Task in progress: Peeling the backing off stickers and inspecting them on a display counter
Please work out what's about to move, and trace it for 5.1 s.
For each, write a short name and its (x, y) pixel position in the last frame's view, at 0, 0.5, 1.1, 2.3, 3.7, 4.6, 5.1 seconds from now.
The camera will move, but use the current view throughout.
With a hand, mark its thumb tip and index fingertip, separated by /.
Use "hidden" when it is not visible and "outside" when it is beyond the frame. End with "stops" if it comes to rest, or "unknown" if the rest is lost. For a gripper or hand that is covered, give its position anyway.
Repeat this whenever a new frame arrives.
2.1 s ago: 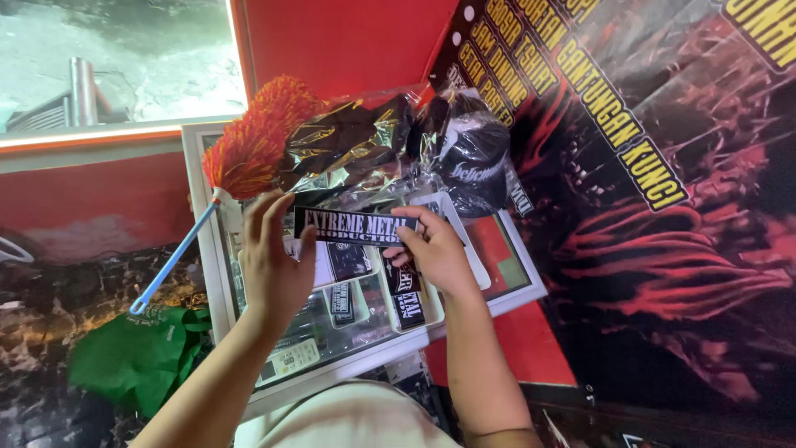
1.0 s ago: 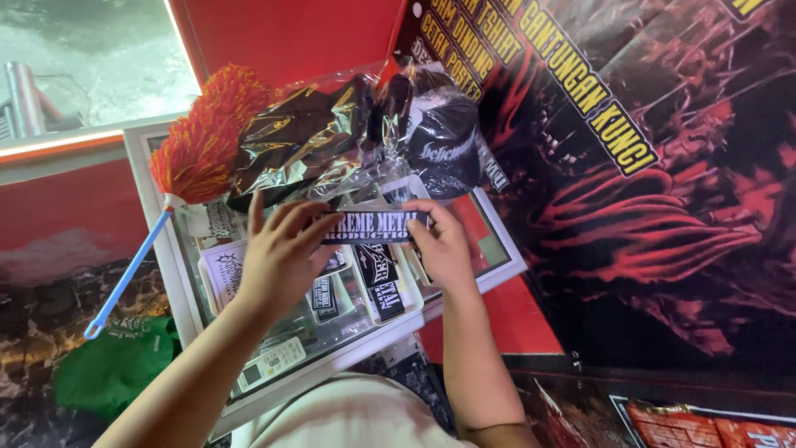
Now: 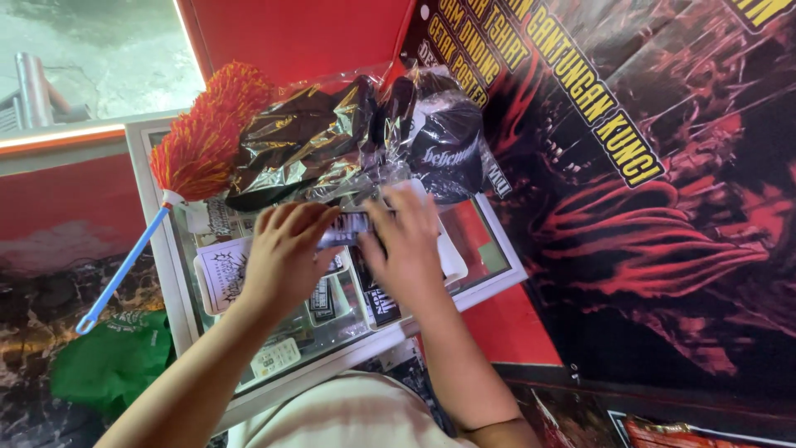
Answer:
black Extreme Metal Production sticker: (347, 228) (336, 236) (328, 237) (333, 248) (321, 255) (326, 252) (323, 238)
left hand: (338, 251)/(339, 211) (337, 250)/(336, 210) (328, 258)/(326, 216) (328, 272)/(335, 229) (316, 257)/(326, 242) (295, 250)/(288, 249) (305, 246)/(316, 233)
right hand: (363, 233)/(364, 203) (346, 253)/(338, 216) (343, 259)/(335, 219) (348, 269)/(340, 236) (337, 253)/(326, 244) (329, 273)/(320, 235) (331, 265)/(328, 209)

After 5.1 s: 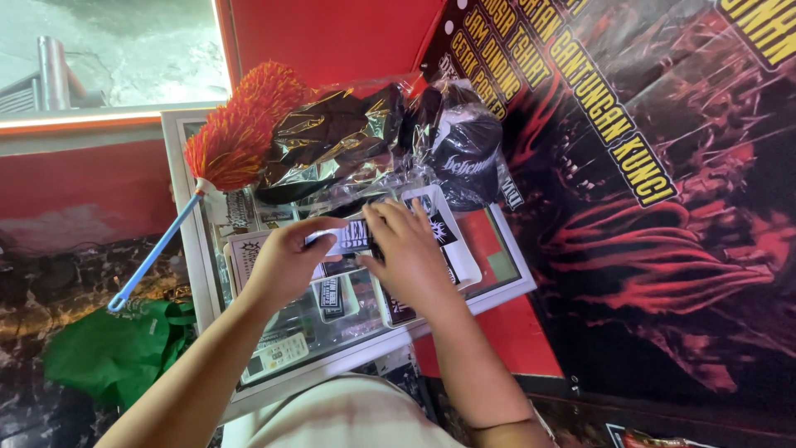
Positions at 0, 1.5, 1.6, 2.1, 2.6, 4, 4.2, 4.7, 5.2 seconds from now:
black Extreme Metal Production sticker: (354, 236) (362, 233) (370, 222) (379, 242) (362, 237) (356, 219) (360, 221) (351, 222) (350, 228)
left hand: (337, 243)/(348, 231) (335, 239)/(342, 219) (322, 228)/(322, 205) (343, 248)/(360, 225) (316, 236)/(329, 233) (338, 214)/(346, 202) (342, 214)/(347, 207) (337, 226)/(332, 190) (319, 219)/(317, 185)
right hand: (359, 263)/(361, 209) (354, 255)/(356, 211) (367, 246)/(367, 203) (367, 261)/(364, 219) (358, 262)/(358, 216) (377, 236)/(377, 216) (370, 230)/(368, 213) (341, 249)/(337, 212) (357, 254)/(355, 211)

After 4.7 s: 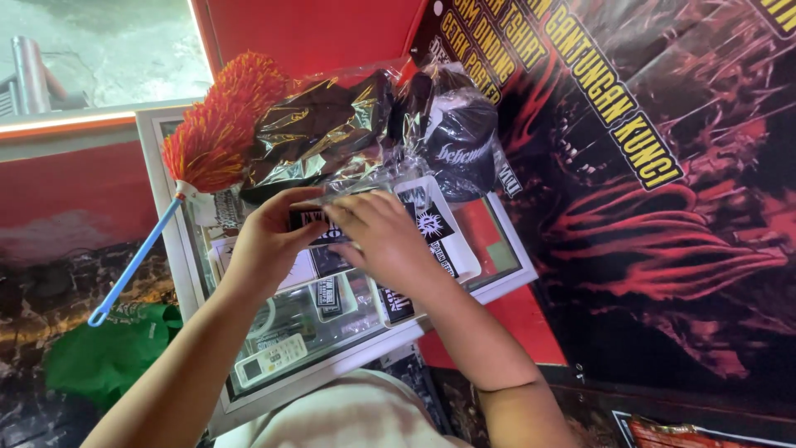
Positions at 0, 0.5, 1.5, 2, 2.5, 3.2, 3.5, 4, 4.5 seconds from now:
black Extreme Metal Production sticker: (342, 221) (341, 228) (350, 229) (341, 226) (350, 223) (345, 222) (375, 208) (378, 213) (404, 217)
left hand: (328, 226)/(320, 188) (308, 220)/(304, 183) (340, 252)/(346, 208) (330, 249)/(340, 209) (332, 245)/(329, 199) (363, 238)/(358, 201) (347, 237)/(330, 188) (348, 250)/(346, 196) (355, 265)/(369, 209)
right hand: (333, 250)/(327, 212) (349, 255)/(345, 210) (351, 256)/(348, 210) (373, 219)/(370, 203) (389, 219)/(385, 194) (366, 238)/(352, 255) (403, 212)/(395, 230) (390, 213)/(387, 239) (389, 211)/(381, 223)

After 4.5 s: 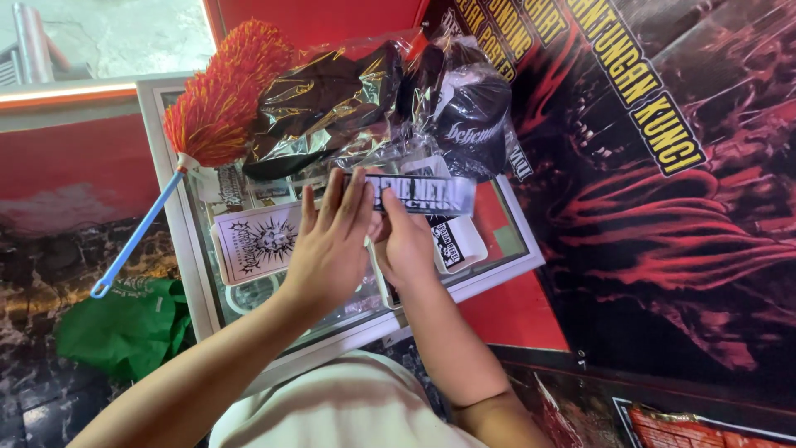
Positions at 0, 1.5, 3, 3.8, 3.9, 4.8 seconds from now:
black Extreme Metal Production sticker: (408, 195) (384, 198) (309, 192) (342, 200) (355, 197) (363, 206)
left hand: (356, 244)/(371, 186) (348, 207)/(355, 209) (347, 198)/(344, 183) (358, 199)/(354, 185) (352, 193)/(344, 178) (335, 207)/(325, 158)
right hand: (393, 189)/(384, 201) (371, 201)/(376, 210) (370, 198)/(370, 179) (395, 199)/(393, 190) (411, 195)/(405, 187) (427, 190)/(420, 181)

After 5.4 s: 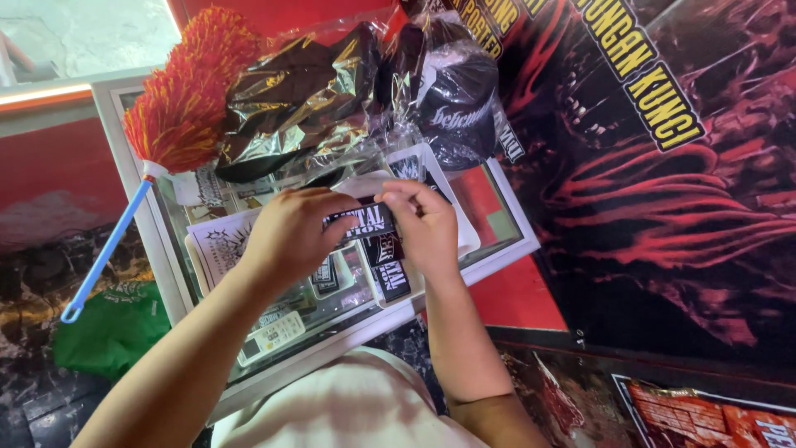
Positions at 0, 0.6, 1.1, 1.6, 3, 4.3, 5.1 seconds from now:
black Extreme Metal Production sticker: (338, 224) (346, 223) (352, 201) (371, 213) (356, 218) (368, 217) (378, 206)
left hand: (352, 218)/(358, 210) (346, 214)/(351, 205) (339, 200)/(355, 189) (367, 201)/(375, 190) (342, 221)/(349, 223) (354, 207)/(361, 199) (346, 212)/(346, 167)
right hand: (385, 194)/(382, 182) (375, 211)/(386, 180) (407, 183)/(403, 175) (380, 204)/(373, 200) (371, 242)/(361, 214) (380, 225)/(368, 206) (374, 224)/(376, 186)

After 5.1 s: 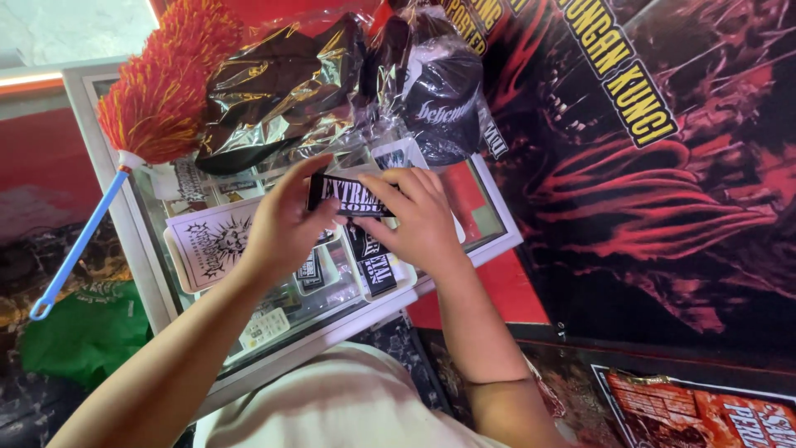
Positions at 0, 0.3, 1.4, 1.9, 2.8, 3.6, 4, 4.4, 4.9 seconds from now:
black Extreme Metal Production sticker: (364, 198) (356, 185) (354, 192) (351, 200) (347, 200) (287, 219) (254, 227) (242, 236) (255, 237)
left hand: (332, 204)/(332, 159) (329, 188)/(329, 155) (339, 206)/(357, 190) (358, 218)/(366, 195) (322, 215)/(327, 178) (251, 208)/(256, 200) (212, 217)/(216, 208) (219, 210)/(226, 201) (249, 234)/(256, 243)
right hand: (360, 216)/(362, 178) (352, 204)/(347, 168) (369, 221)/(382, 174) (377, 225)/(384, 177) (401, 187)/(397, 175) (312, 237)/(304, 201) (295, 240)/(275, 205) (284, 246)/(264, 220) (284, 246)/(266, 223)

